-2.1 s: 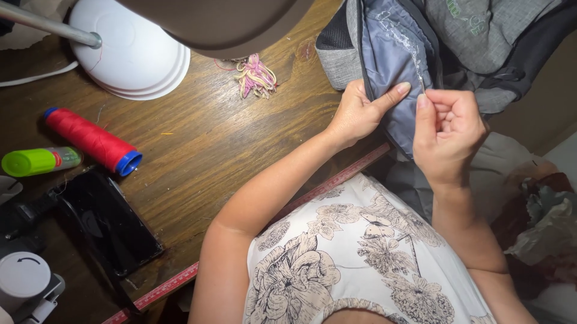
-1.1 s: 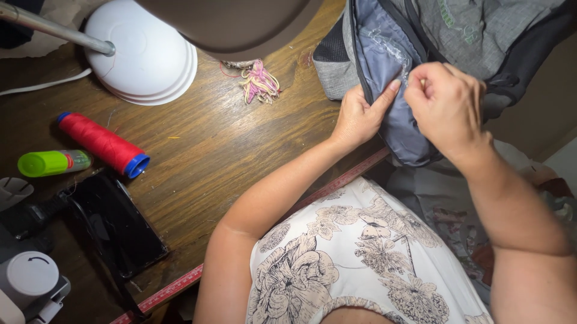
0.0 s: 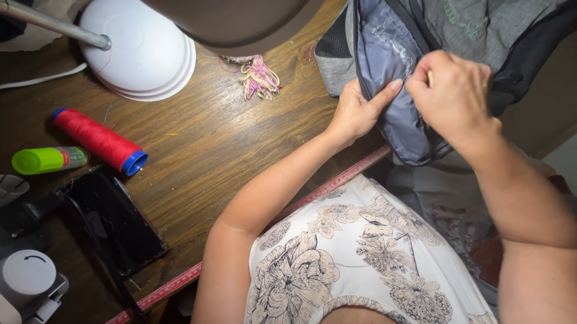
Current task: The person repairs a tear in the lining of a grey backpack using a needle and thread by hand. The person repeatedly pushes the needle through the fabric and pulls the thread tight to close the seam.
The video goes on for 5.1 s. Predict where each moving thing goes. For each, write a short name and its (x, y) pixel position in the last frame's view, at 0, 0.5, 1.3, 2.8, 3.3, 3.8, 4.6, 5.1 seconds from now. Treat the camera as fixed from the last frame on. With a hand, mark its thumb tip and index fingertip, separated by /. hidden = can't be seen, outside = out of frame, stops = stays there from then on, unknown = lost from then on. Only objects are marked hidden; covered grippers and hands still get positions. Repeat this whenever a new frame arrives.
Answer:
grey backpack with blue lining: (440, 50) (441, 57) (445, 62) (458, 65) (456, 69) (458, 70) (455, 68) (449, 68)
seam ripper with pale yellow handle: (429, 78) (413, 103) (415, 101) (414, 107) (420, 114) (422, 110) (417, 104) (414, 100)
left hand: (399, 85)/(393, 96) (398, 84)/(384, 101) (392, 84)/(389, 92) (405, 81)/(400, 88) (407, 78)/(402, 84) (408, 81)/(403, 86) (403, 79)/(396, 85) (393, 80)/(388, 87)
right hand: (421, 72)/(422, 79) (410, 104)/(414, 100) (413, 97)/(420, 100) (413, 109)/(418, 113) (419, 109)/(420, 113) (419, 102)/(421, 115) (410, 100)/(422, 107) (410, 95)/(421, 101)

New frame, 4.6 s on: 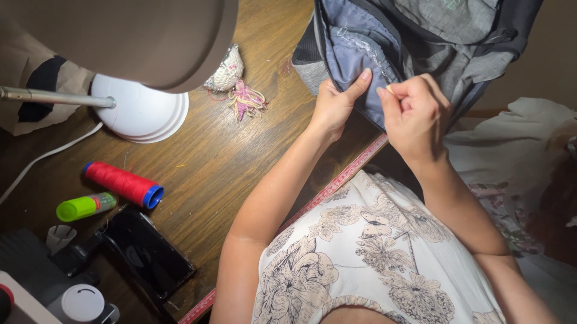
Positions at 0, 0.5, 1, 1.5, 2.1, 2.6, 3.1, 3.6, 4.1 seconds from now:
seam ripper with pale yellow handle: (389, 88) (386, 85) (385, 76) (386, 78) (386, 80) (392, 71) hidden hidden hidden
left hand: (373, 67)/(370, 74) (366, 70)/(364, 78) (366, 73)/(366, 82) (371, 74)/(346, 96) (368, 78)/(365, 87) (373, 71)/(370, 80) (370, 70)/(368, 79) (369, 74)/(368, 82) (370, 70)/(368, 76)
right hand: (381, 86)/(395, 90) (381, 81)/(393, 85) (378, 74)/(391, 79) (390, 80)/(393, 82) (380, 77)/(391, 81) (393, 69)/(395, 74) (387, 78)/(394, 85) (384, 76)/(391, 81) (384, 71)/(390, 75)

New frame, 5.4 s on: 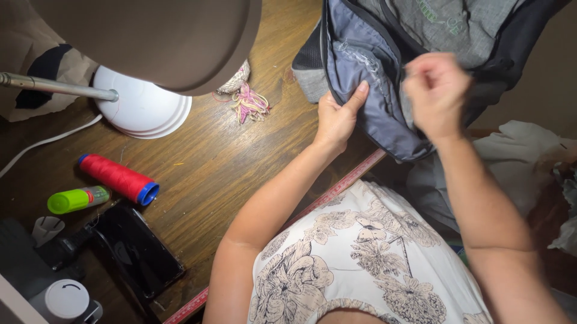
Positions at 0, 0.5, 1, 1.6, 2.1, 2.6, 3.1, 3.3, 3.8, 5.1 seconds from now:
seam ripper with pale yellow handle: hidden hidden (444, 56) (418, 112) (407, 95) (397, 115) (397, 112) (395, 109) hidden (391, 97)
left hand: (366, 86)/(364, 85) (371, 88)/(365, 92) (378, 91)/(369, 84) (387, 95)/(376, 96) (376, 103)/(368, 101) (380, 102)/(371, 98) (377, 105)/(368, 101) (375, 104)/(367, 99) (371, 102)/(365, 97) (376, 100)/(370, 96)
right hand: (415, 74)/(412, 71) (392, 71)/(390, 70) (397, 69)/(399, 70) (405, 112)/(424, 94) (395, 91)/(403, 90) (392, 115)/(400, 114) (394, 110)/(400, 114) (393, 108)/(400, 112) (388, 100)/(393, 102) (386, 96)/(397, 99)

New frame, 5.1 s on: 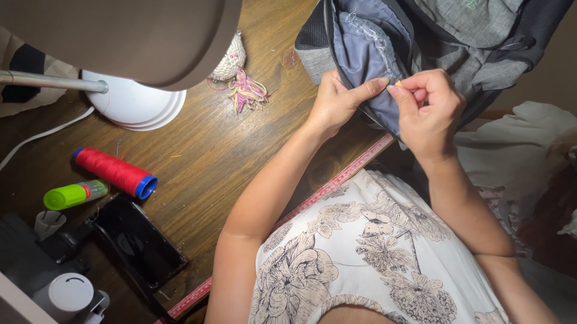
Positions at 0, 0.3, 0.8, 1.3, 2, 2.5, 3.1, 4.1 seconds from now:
seam ripper with pale yellow handle: (398, 84) (404, 92) (402, 89) (413, 84) (430, 75) (422, 84) (411, 95) (399, 88)
left hand: (382, 86)/(376, 82) (384, 80)/(379, 77) (382, 80)/(378, 77) (384, 74)/(381, 75) (384, 78)/(379, 88) (381, 80)/(357, 97) (374, 80)/(372, 87) (378, 72)/(378, 78)
right hand: (394, 82)/(405, 85) (405, 94)/(410, 94) (400, 89)/(410, 91) (413, 71)/(409, 68) (413, 61)/(414, 67) (403, 68)/(403, 72) (410, 93)/(408, 82) (398, 87)/(401, 84)

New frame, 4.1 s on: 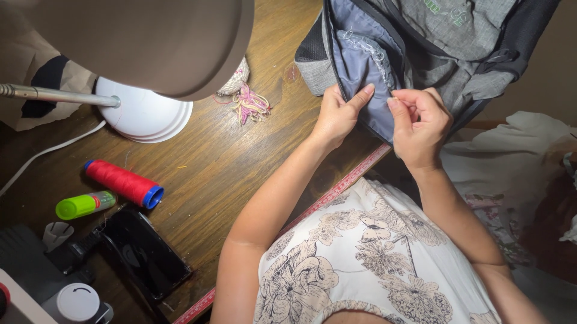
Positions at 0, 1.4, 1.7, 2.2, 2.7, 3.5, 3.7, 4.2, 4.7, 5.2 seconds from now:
grey backpack with blue lining: (426, 56) (428, 55) (430, 54) (426, 56) (427, 55) (428, 56) (427, 54) (430, 56) (432, 58) (445, 54)
seam ripper with pale yellow handle: (394, 97) (390, 93) (394, 96) (394, 104) (392, 101) (395, 89) (404, 97) (416, 66) (414, 65) (411, 63)
left hand: (373, 83)/(374, 88) (371, 86)/(371, 91) (375, 81)/(374, 89) (370, 83)/(369, 93) (371, 83)/(369, 93) (371, 85)/(369, 97) (369, 85)/(367, 97) (385, 93)/(378, 100) (373, 92)/(372, 98) (371, 86)/(371, 86)
right hand: (393, 96)/(395, 93) (392, 91)/(394, 90) (385, 98)/(398, 90) (389, 107)/(397, 107) (389, 102)/(397, 102) (396, 83)/(397, 92) (407, 98)/(412, 94) (398, 85)/(399, 81) (416, 88)/(413, 86) (397, 78)/(397, 79)

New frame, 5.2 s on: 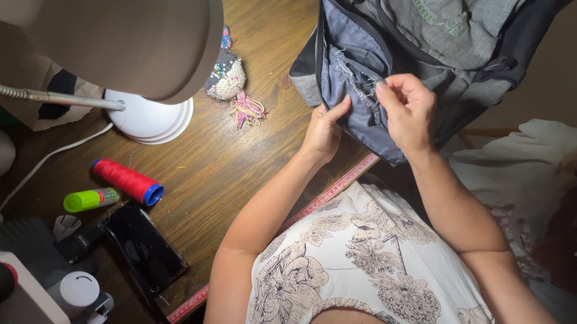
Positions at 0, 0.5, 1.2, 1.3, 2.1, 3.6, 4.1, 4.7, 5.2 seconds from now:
grey backpack with blue lining: (424, 61) (429, 51) (438, 32) (439, 33) (424, 29) (425, 25) (427, 29) (427, 25) (421, 29)
seam ripper with pale yellow handle: (393, 70) (391, 69) (385, 86) (386, 88) (377, 74) (390, 69) (384, 86) (381, 73) (378, 74)
left hand: (354, 92)/(355, 92) (368, 96)/(357, 74) (373, 102)/(366, 99) (372, 101)/(366, 100) (338, 99)/(349, 99) (373, 101)/(371, 105) (365, 112)/(371, 122) (358, 112)/(363, 118) (352, 104)/(359, 108)
right hand: (380, 84)/(381, 85) (382, 91)/(382, 92) (378, 102)/(376, 105) (379, 102)/(377, 104) (378, 88)/(379, 98) (381, 86)/(380, 92) (379, 102)/(381, 111) (374, 87)/(377, 99) (372, 88)/(373, 98)

